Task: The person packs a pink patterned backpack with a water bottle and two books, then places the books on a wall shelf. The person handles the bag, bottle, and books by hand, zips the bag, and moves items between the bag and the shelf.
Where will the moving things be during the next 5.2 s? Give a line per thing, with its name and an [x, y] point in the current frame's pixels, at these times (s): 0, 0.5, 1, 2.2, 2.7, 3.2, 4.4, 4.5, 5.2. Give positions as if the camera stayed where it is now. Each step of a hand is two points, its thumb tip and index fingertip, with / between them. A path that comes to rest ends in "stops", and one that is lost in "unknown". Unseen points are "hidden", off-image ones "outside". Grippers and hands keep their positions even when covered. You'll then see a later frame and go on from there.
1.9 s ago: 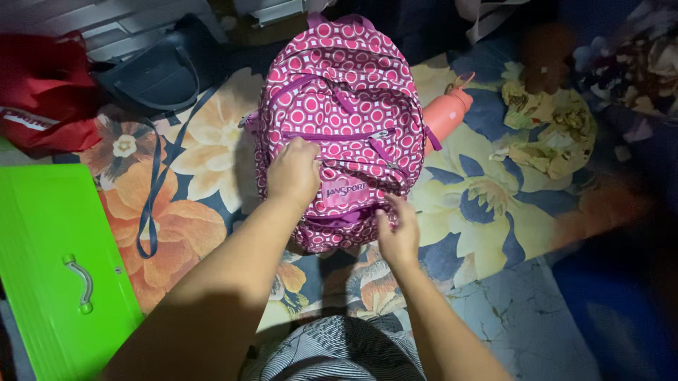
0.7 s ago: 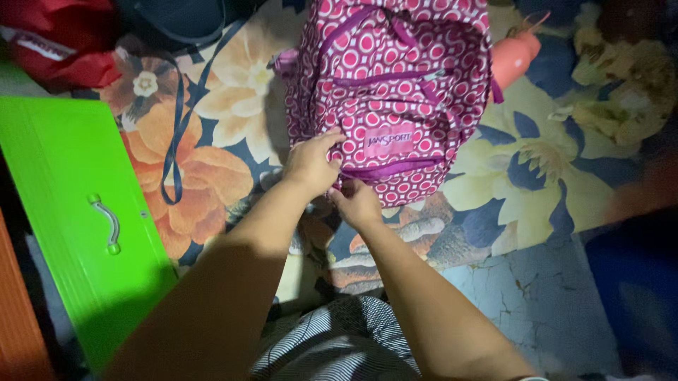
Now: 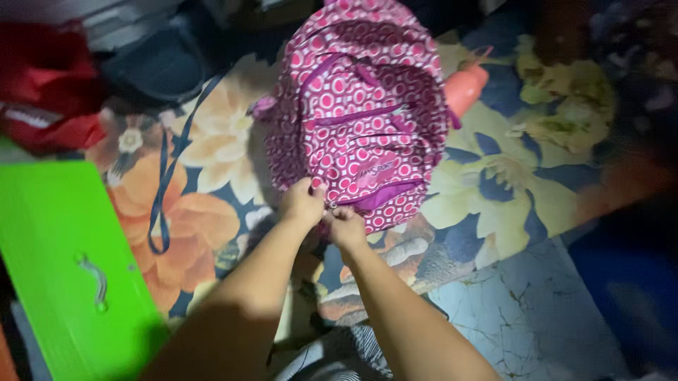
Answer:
pink patterned backpack: [360, 122] [366, 106] [361, 102] [377, 96] [370, 106] [362, 108] [360, 128] [361, 130] [357, 93]
left hand: [323, 187]/[313, 190] [347, 147]/[338, 149] [330, 131]/[325, 137] [354, 138]/[342, 154] [336, 155]/[324, 166] [316, 158]/[306, 168] [311, 161]/[302, 156] [322, 138]/[312, 129] [374, 38]/outside
right hand: [323, 213]/[326, 220] [361, 181]/[365, 187] [362, 162]/[364, 169] [366, 151]/[371, 156] [356, 166]/[365, 171] [400, 166]/[409, 170] [414, 187]/[423, 185] [420, 171]/[426, 169] [440, 106]/[458, 106]

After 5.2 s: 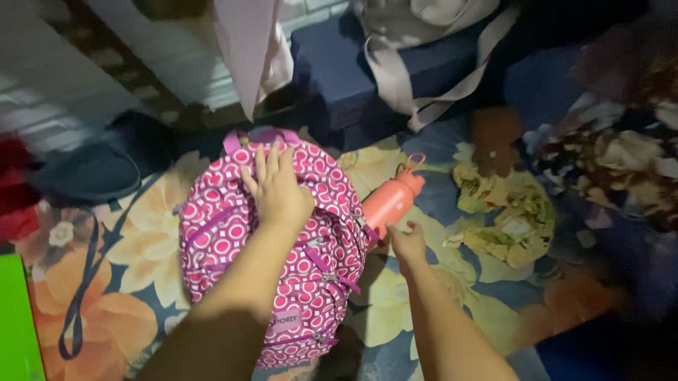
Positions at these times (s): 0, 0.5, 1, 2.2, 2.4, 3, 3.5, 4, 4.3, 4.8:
pink patterned backpack: [275, 243] [287, 245] [279, 285] outside [258, 373] [285, 366] outside outside [276, 360] [264, 368]
coral water bottle: [389, 203] [403, 195] [383, 207] [345, 358] [336, 372] outside [387, 339] outside outside outside
left hand: [299, 187]/[290, 150] [315, 200]/[310, 188] [323, 290]/[323, 280] outside outside/[268, 358] [335, 351]/[314, 330] [311, 355]/[300, 293] [182, 324]/[180, 310] [185, 354]/[178, 329] [210, 334]/[209, 323]
right hand: [387, 227]/[409, 224] [382, 208]/[389, 210] [365, 243]/[392, 222] [283, 357]/[280, 329] outside/[327, 333] outside/[385, 359] [369, 339]/[402, 273] [382, 331]/[380, 274] [367, 297]/[363, 306] [341, 304]/[327, 303]

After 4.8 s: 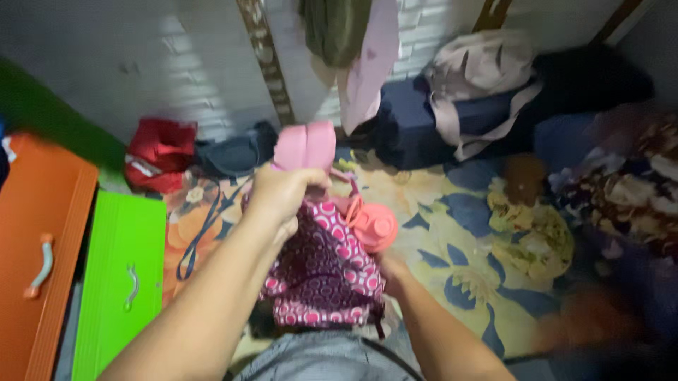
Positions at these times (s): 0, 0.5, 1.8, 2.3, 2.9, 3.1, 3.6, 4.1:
pink patterned backpack: [318, 249] [319, 259] [309, 254] [318, 253] [319, 250] [321, 252] [340, 239] [342, 205]
coral water bottle: [372, 228] [367, 231] hidden hidden hidden [378, 209] hidden hidden
left hand: [323, 176]/[323, 174] [315, 192]/[315, 183] [331, 174]/[319, 160] [320, 206]/[281, 148] [285, 251]/[274, 237] [283, 246]/[273, 239] [315, 217]/[310, 210] [292, 158]/[278, 158]
right hand: [363, 247]/[354, 247] [391, 221]/[378, 226] [328, 244]/[343, 202] [352, 217]/[350, 203] [343, 224]/[350, 211] [356, 231]/[367, 217] [392, 188]/[394, 185] [398, 109]/[401, 99]

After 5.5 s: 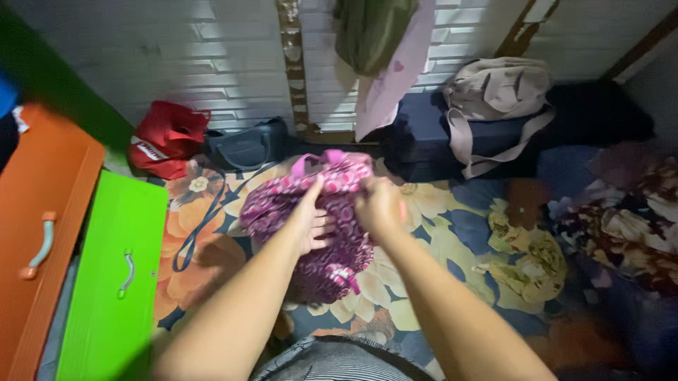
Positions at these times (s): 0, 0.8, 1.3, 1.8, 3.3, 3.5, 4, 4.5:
pink patterned backpack: [312, 228] [305, 227] [311, 229] [339, 240] [351, 220] [356, 197] [368, 172] [374, 157]
coral water bottle: [398, 210] [362, 245] [316, 313] [268, 290] [249, 195] [252, 147] [279, 173] [285, 113]
left hand: [320, 180]/[329, 213] [308, 204]/[306, 204] [303, 181]/[302, 171] [310, 203]/[310, 200] [311, 157]/[316, 152] [305, 111]/[305, 111] [316, 101]/[324, 91] [330, 115]/[333, 98]
right hand: [359, 195]/[360, 190] [372, 193]/[369, 194] [375, 194]/[371, 178] [365, 230]/[364, 208] [407, 131]/[409, 144] [424, 97]/[417, 100] [443, 93]/[435, 71] [427, 113]/[426, 93]

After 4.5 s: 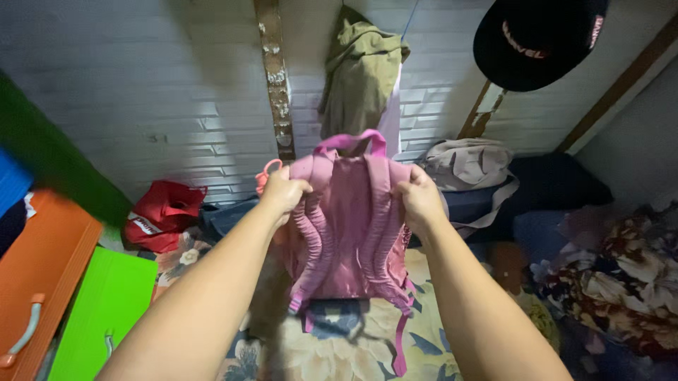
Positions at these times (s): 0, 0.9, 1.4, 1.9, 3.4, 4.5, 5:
pink patterned backpack: [350, 228] [335, 263] [321, 274] [306, 298] [308, 303] [328, 285] [314, 295]
coral water bottle: [269, 190] [257, 248] [230, 267] [245, 220] [287, 215] [388, 238] [382, 252]
left hand: [309, 191]/[313, 176] [298, 255]/[295, 255] [293, 224]/[291, 233] [274, 216]/[265, 233] [291, 199]/[287, 213] [334, 202]/[336, 201] [295, 231]/[286, 225]
right hand: [394, 189]/[392, 173] [369, 266]/[370, 249] [341, 304]/[336, 291] [367, 274]/[365, 269] [364, 270]/[361, 271] [314, 331]/[320, 336] [292, 345]/[299, 348]

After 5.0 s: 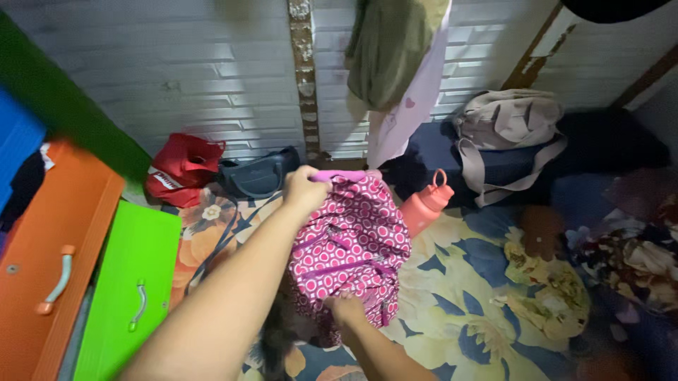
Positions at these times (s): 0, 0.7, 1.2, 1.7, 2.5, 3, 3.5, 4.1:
pink patterned backpack: [347, 252] [336, 260] [331, 268] [311, 276] [319, 281] [323, 275] [329, 278] [323, 286]
coral water bottle: [422, 210] [416, 222] [412, 226] [380, 226] [376, 243] [394, 236] [402, 233] [400, 231]
left hand: [330, 186]/[320, 180] [318, 180]/[313, 179] [302, 191]/[304, 190] [229, 217]/[230, 213] [274, 237]/[260, 237] [320, 246]/[304, 234] [337, 233]/[317, 217] [343, 234]/[328, 210]
right hand: [324, 299]/[331, 302] [311, 311]/[313, 317] [411, 277]/[418, 274] [396, 228]/[420, 196] [365, 253]/[380, 232] [390, 249]/[402, 216] [399, 240]/[415, 211] [402, 222]/[423, 198]

